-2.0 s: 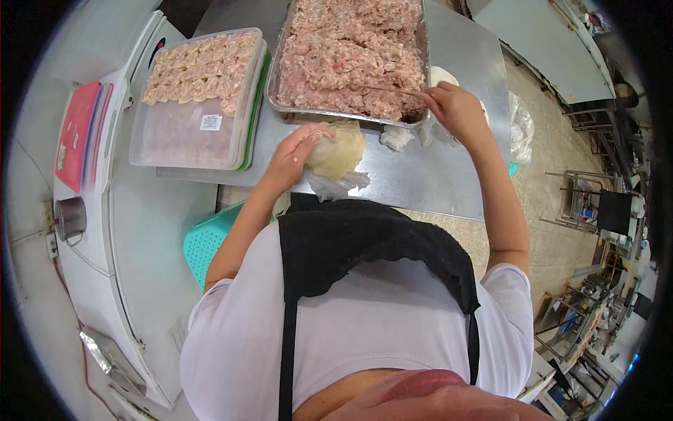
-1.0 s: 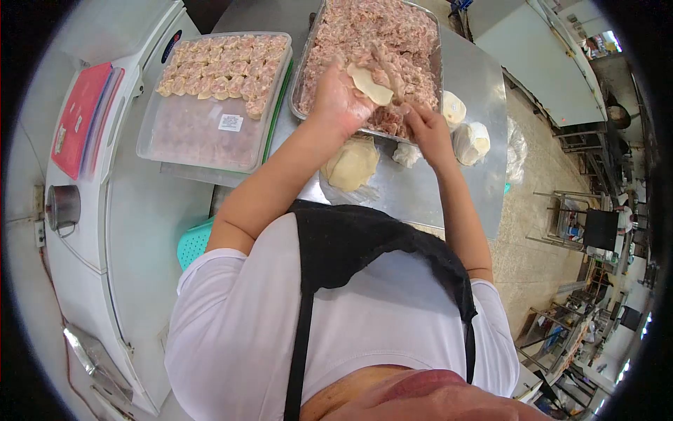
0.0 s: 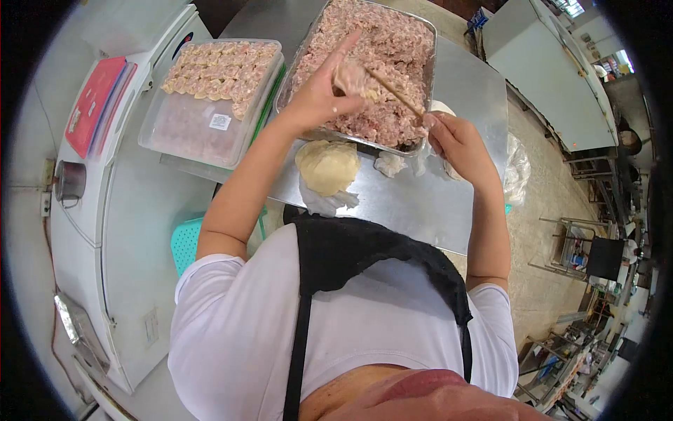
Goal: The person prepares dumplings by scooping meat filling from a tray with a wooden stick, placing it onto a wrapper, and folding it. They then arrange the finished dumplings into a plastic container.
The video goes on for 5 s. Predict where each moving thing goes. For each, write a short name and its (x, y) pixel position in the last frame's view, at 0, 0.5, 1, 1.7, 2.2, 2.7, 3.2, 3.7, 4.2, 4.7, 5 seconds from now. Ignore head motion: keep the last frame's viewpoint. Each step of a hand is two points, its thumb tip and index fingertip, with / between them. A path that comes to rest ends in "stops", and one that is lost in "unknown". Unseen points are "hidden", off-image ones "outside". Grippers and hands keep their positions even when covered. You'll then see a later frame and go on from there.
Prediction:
wooden stick: (393, 92) (400, 107) (418, 109) (317, 86) (221, 110) (370, 140) (386, 139) (395, 144) (390, 131) (400, 125) (390, 118)
dumpling wrapper: (350, 79) (354, 100) (366, 111) (283, 93) (206, 102) (180, 103) (228, 109) stops
left hand: (367, 95)/(357, 38) (367, 114)/(361, 96) (385, 126)/(384, 97) (289, 117)/(287, 97) (206, 121)/(216, 85) (178, 110)/(175, 85) (230, 112)/(224, 75) (208, 111)/(220, 77) (208, 103)/(219, 72) (324, 178)/(333, 168) (330, 174)/(335, 165)
right hand: (428, 120)/(421, 125) (430, 129)/(426, 114) (448, 131)/(441, 125) (362, 107)/(360, 93) (241, 125)/(248, 114) (365, 167)/(362, 161) (381, 174)/(379, 166) (390, 178)/(388, 169) (392, 164)/(386, 162) (417, 130)/(429, 133) (395, 146)/(405, 151)

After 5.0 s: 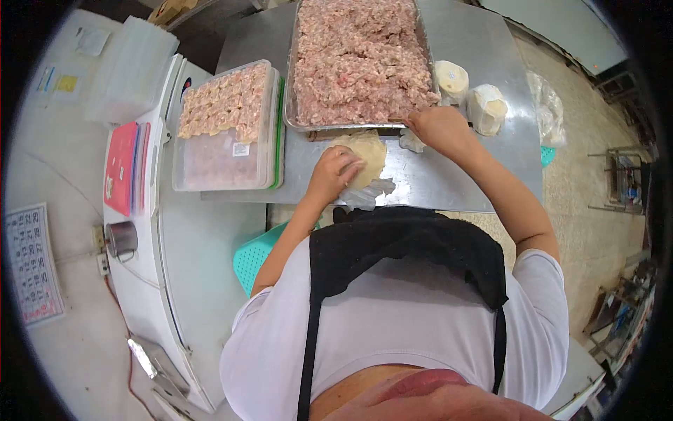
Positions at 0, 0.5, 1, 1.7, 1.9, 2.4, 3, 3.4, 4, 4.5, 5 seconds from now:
wooden stick: (394, 94) (371, 88) (347, 83) (324, 91) (318, 90) (336, 112) (358, 67) (346, 94) (357, 103) (265, 136) (390, 135)
dumpling wrapper: (361, 158) (358, 156) (316, 117) (297, 92) (291, 89) (256, 96) (310, 91) (324, 94) (325, 111) (228, 139) (219, 141)
left hand: (356, 167)/(358, 157) (343, 143)/(344, 140) (306, 106)/(325, 100) (255, 82)/(294, 66) (251, 83)/(284, 69) (272, 104)/(252, 71) (326, 103)/(327, 79) (351, 96)/(340, 89) (352, 124)/(342, 103) (246, 154)/(238, 126) (222, 147)/(210, 123)
right hand: (408, 121)/(422, 122) (375, 118)/(386, 116) (358, 87)/(367, 92) (370, 102)/(359, 85) (364, 97)/(355, 84) (350, 109)/(363, 115) (398, 76)/(394, 66) (389, 98)/(385, 86) (409, 104)/(403, 86) (299, 145)/(303, 130) (394, 166)/(392, 157)

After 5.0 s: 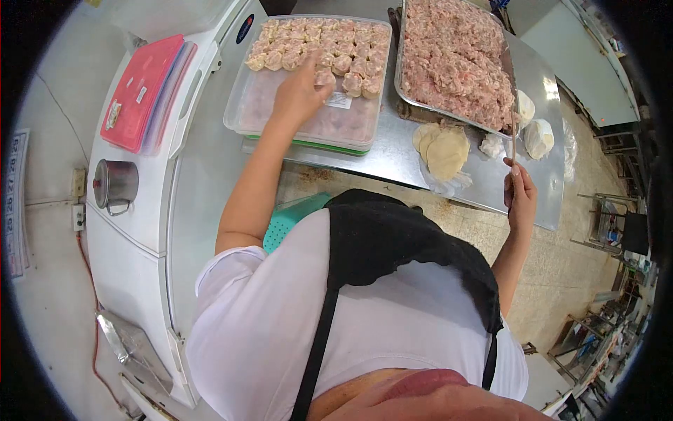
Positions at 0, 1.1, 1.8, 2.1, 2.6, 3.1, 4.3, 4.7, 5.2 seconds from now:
wooden stick: (513, 139) (516, 95) (521, 117) (520, 113) (500, 123) (500, 124) (497, 108) (494, 93) (492, 80)
dumpling wrapper: (325, 80) (339, 80) stops
dumpling wrapper: hidden (441, 150) (441, 150) (441, 150) (441, 150) (441, 150) (450, 144) (445, 99) (439, 55)
left hand: (331, 88)/(322, 56) (400, 120)/(401, 110) (485, 79)/(485, 73) (452, 124)/(453, 119) (430, 123)/(429, 118) (421, 127)/(421, 120) (451, 138)/(459, 129) (449, 83)/(454, 82) (420, 27)/(444, 32)
right hand: (514, 164)/(505, 156) (539, 102)/(542, 105) (529, 119)/(534, 120) (528, 115)/(533, 116) (508, 124)/(510, 134) (510, 125)/(517, 133) (502, 110)/(509, 118) (506, 98)/(503, 113) (514, 96)/(512, 91)

